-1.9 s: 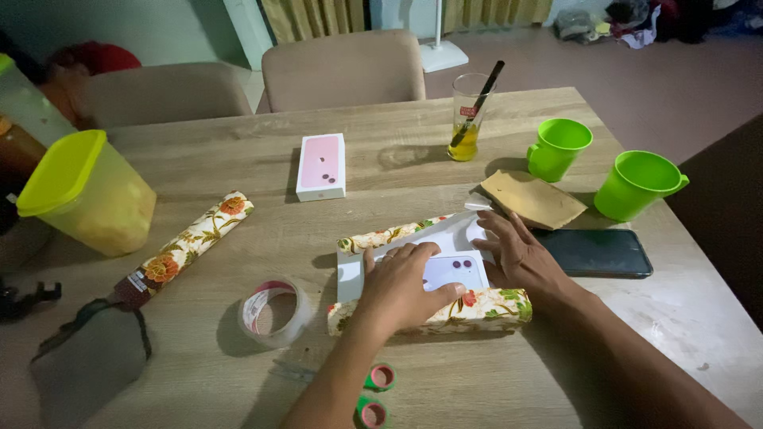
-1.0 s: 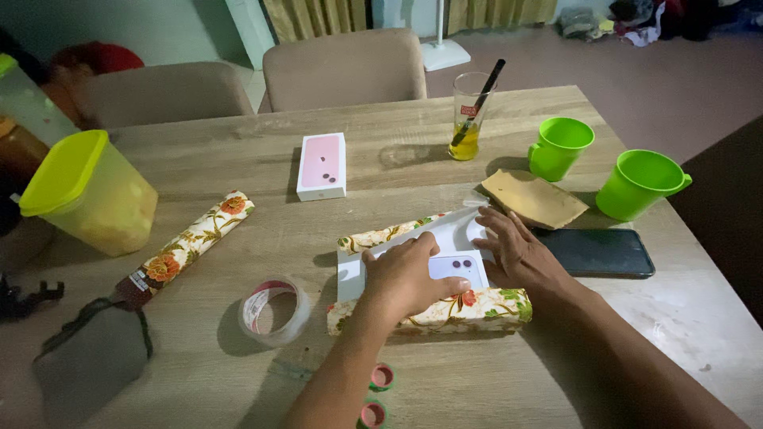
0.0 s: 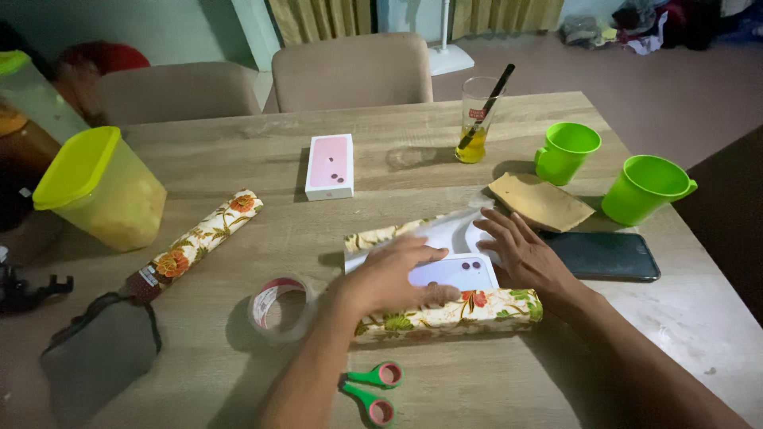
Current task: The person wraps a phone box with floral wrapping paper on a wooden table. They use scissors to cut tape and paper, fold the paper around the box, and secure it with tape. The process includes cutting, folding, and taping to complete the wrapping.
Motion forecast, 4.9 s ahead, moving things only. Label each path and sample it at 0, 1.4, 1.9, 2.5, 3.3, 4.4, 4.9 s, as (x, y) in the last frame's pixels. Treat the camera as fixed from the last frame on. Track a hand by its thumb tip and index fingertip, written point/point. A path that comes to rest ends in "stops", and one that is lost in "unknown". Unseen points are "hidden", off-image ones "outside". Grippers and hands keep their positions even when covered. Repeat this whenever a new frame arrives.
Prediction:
purple phone box: (444, 276) (439, 272) (430, 275) stops
floral wrapping paper sheet: (442, 311) (439, 307) (431, 314) (427, 315) (424, 313) (426, 316) (428, 318)
left hand: (453, 298)/(441, 251) (433, 295)/(428, 254) (430, 296)/(429, 251) (425, 293)/(429, 260) (375, 285)/(353, 257) (401, 301)/(370, 258) (399, 305)/(375, 257)
right hand: (485, 269)/(479, 231) (493, 245)/(515, 195) (459, 307)/(446, 254) (442, 297)/(439, 233) (441, 297)/(431, 231) (420, 299)/(414, 217) (411, 303)/(416, 212)

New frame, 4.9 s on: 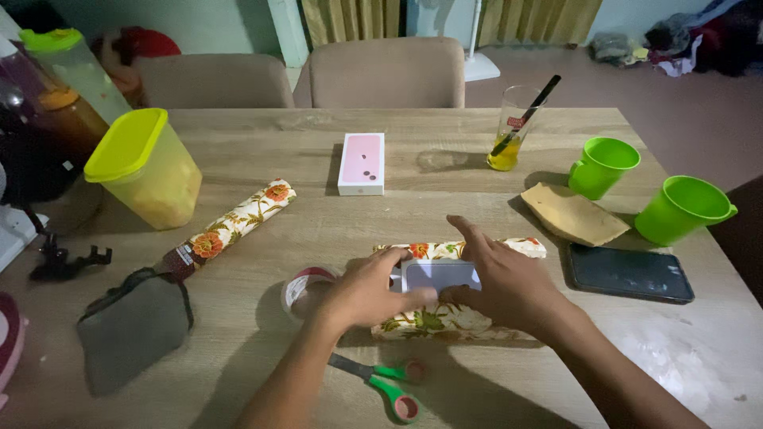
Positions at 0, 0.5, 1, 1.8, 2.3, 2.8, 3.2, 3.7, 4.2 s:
strip of clear tape: (536, 248) (536, 248) (536, 248) (508, 227) (497, 219) (523, 215) (516, 221) (524, 247) (523, 254)
left hand: (427, 304)/(403, 255) (409, 299)/(405, 257) (405, 297)/(407, 256) (407, 298)/(400, 262) (410, 301)/(401, 245) (411, 301)/(404, 248) (411, 300)/(403, 244) (412, 300)/(401, 243) (413, 301)/(397, 240)
right hand: (440, 302)/(450, 214) (439, 299)/(451, 215) (445, 265)/(447, 242) (531, 275)/(531, 277) (503, 232)/(494, 225) (520, 214)/(528, 207) (513, 217)/(519, 219) (531, 217)/(529, 224) (530, 256)/(529, 233)

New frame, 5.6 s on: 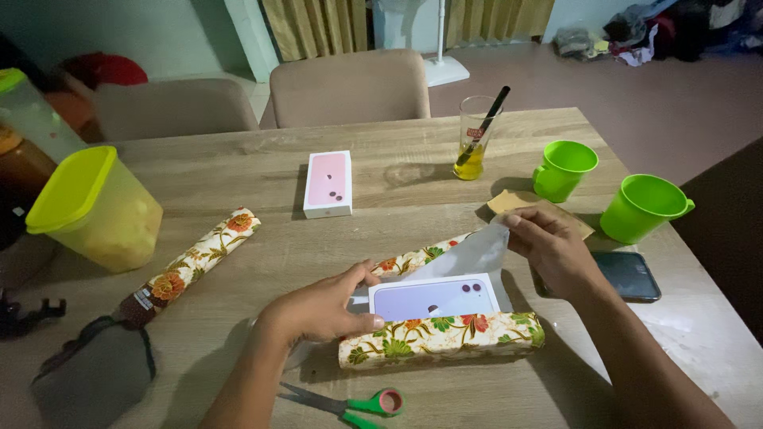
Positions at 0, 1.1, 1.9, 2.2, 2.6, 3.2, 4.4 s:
purple phone box: (432, 299) (431, 298) (384, 303) stops
strip of clear tape: (501, 222) (450, 260) (388, 316) (388, 317) (387, 315) (387, 312) (380, 309)
right hand: (517, 219)/(507, 221) (462, 265)/(459, 261) (395, 328)/(404, 320) (397, 331)/(404, 321) (397, 330)/(405, 319) (403, 327)/(390, 300) (398, 323)/(397, 318)

